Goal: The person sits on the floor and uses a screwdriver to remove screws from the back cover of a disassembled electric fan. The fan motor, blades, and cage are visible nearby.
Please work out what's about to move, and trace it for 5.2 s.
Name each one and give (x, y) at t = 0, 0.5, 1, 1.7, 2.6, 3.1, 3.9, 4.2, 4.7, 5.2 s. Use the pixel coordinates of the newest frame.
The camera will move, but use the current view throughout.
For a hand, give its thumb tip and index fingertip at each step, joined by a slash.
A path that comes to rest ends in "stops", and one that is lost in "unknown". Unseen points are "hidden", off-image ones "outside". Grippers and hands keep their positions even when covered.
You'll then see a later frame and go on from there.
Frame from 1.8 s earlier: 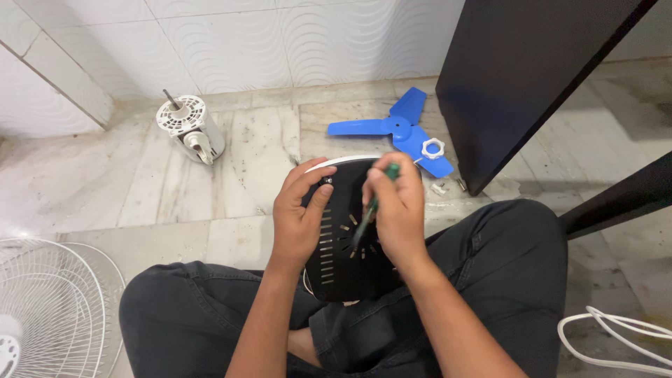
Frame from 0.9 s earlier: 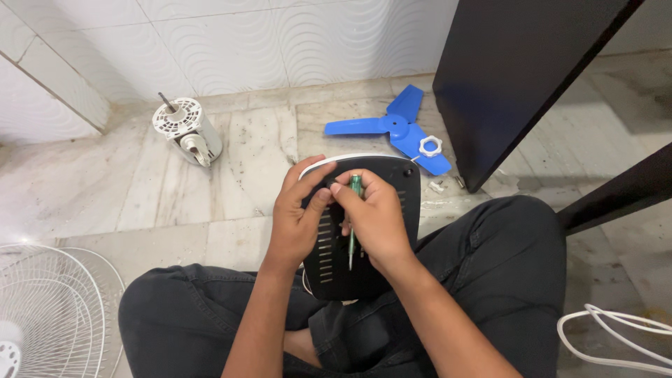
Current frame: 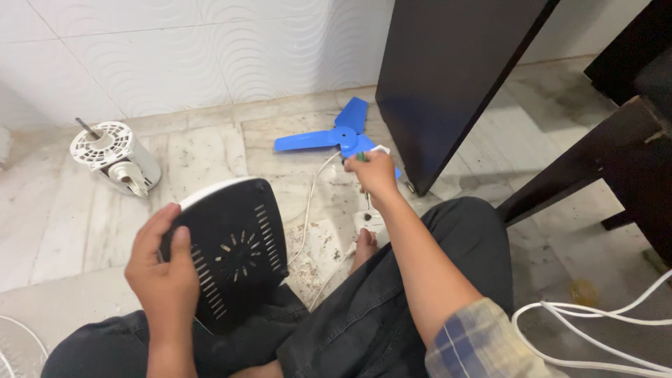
black fan base with vented cover: (233, 254) (206, 242) (206, 250) (193, 291) (224, 303) (237, 279) (243, 284) (250, 287) stops
green-handled screwdriver: (365, 176) (365, 187) (346, 173) (269, 183) (173, 188) (182, 175) (187, 186) (178, 198) (194, 195) (189, 207)
black rubber foot with screw: (344, 162) (349, 180) (353, 196) (353, 196) (353, 196) hidden hidden hidden hidden hidden
black rubber foot with screw: (262, 186) (215, 171) (152, 184) (99, 234) (138, 221) (157, 215) (161, 226) (166, 225) (173, 226) (173, 225)
left hand: (183, 229)/(172, 206) (138, 242)/(121, 225) (122, 291)/(98, 275) (112, 356)/(100, 318) (143, 228)/(130, 199) (168, 226)/(161, 206) (178, 220)/(170, 211) (182, 223)/(173, 214) (187, 228)/(178, 216) (186, 225)/(180, 214)
right hand: (346, 165)/(347, 167) (365, 197)/(370, 191) (330, 158)/(332, 164) (262, 186)/(282, 166) (162, 175)/(174, 173) (161, 184)/(179, 144) (166, 197)/(180, 181) (160, 209)/(173, 194) (174, 207)/(183, 188) (170, 220)/(175, 163)

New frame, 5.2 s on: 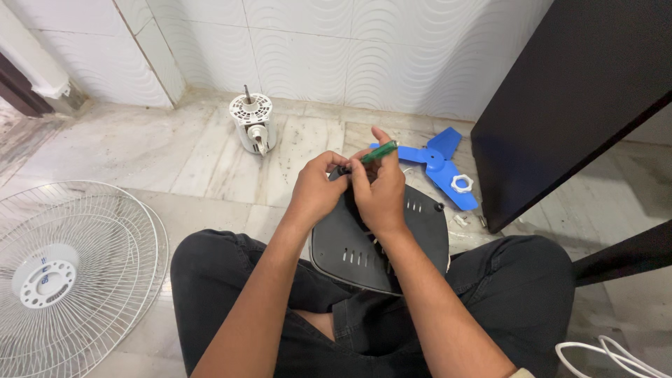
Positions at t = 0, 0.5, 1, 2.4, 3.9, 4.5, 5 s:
green-handled screwdriver: (372, 158) (372, 150) (376, 151) (379, 153) (379, 162) (380, 165) (382, 167)
black rubber foot with screw: (341, 171) (345, 170) (348, 170) (352, 167) (355, 172) stops
left hand: (351, 173)/(346, 165) (354, 178)/(344, 159) (357, 178)/(349, 162) (359, 167)/(358, 155) (362, 179)/(357, 159) stops
right hand: (356, 162)/(376, 127) (357, 164)/(389, 125) (363, 165)/(392, 127) (365, 164)/(381, 139) (371, 170)/(398, 143) (378, 172)/(401, 147) (377, 169)/(402, 153)

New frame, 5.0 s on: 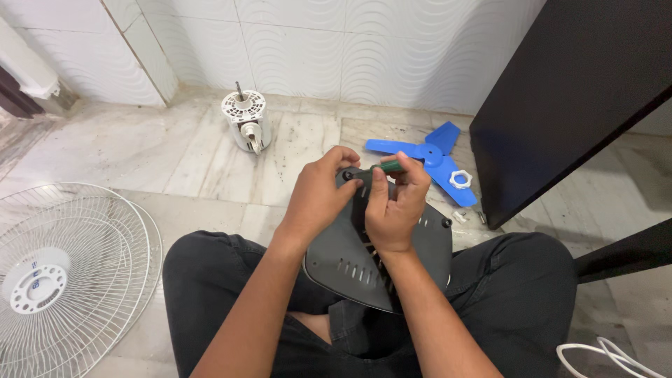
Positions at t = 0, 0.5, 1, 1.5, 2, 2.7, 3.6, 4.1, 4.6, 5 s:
right hand: (375, 171)/(401, 154) (363, 177)/(390, 145) (368, 174)/(392, 139) (376, 169)/(398, 145) (378, 168)/(403, 146) (370, 172)/(398, 148) (370, 171)/(400, 150) (370, 170)/(396, 148) (371, 171)/(404, 149) (374, 170)/(402, 147)

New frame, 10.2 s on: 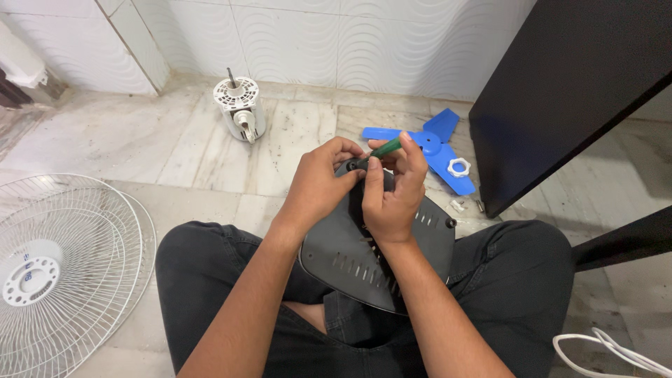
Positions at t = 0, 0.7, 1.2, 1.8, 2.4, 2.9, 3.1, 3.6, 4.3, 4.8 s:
right hand: (373, 161)/(404, 135) (375, 160)/(407, 135) (373, 159)/(413, 136) (374, 163)/(408, 137) (377, 165)/(410, 137) (376, 162)/(413, 139) (376, 162)/(412, 138) (375, 162)/(413, 139) (379, 158)/(418, 134) (376, 160)/(410, 133)

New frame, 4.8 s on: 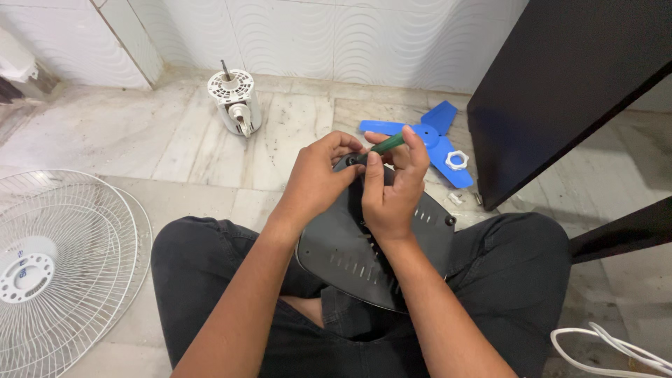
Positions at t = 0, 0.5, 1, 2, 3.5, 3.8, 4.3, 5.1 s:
left hand: (358, 168)/(358, 148) (356, 168)/(357, 148) (360, 167)/(357, 148) (358, 168)/(355, 150) (358, 170)/(353, 157) (359, 169)/(350, 159) stops

